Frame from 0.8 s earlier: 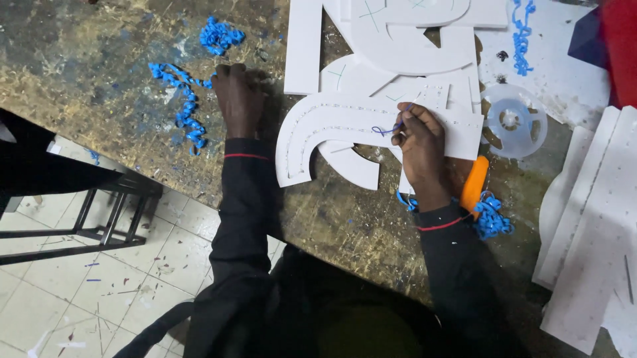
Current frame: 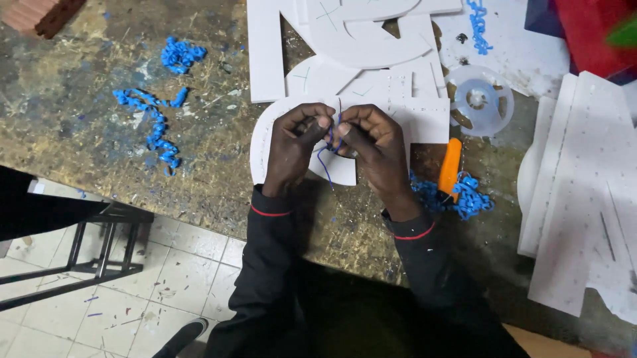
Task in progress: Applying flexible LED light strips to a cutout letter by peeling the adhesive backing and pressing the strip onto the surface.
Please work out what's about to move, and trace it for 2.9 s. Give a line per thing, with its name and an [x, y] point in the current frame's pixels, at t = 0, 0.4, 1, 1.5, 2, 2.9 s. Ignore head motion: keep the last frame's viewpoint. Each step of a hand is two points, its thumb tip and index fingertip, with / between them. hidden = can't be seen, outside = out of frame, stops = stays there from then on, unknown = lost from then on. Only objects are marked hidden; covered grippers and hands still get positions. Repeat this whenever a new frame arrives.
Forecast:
short thin blue wire: [328, 147] [358, 138] [352, 143] [354, 147] [359, 151] [371, 162]
left hand: [330, 118]/[333, 112] [351, 123]/[352, 123] [341, 117]/[344, 116] [345, 135]/[347, 128] [353, 132]/[355, 131] [355, 124]/[358, 124]
right hand: [342, 125]/[341, 117] [364, 133]/[365, 124] [357, 134]/[355, 139] [353, 138]/[352, 141] [359, 142]/[360, 141] [383, 140]/[381, 133]

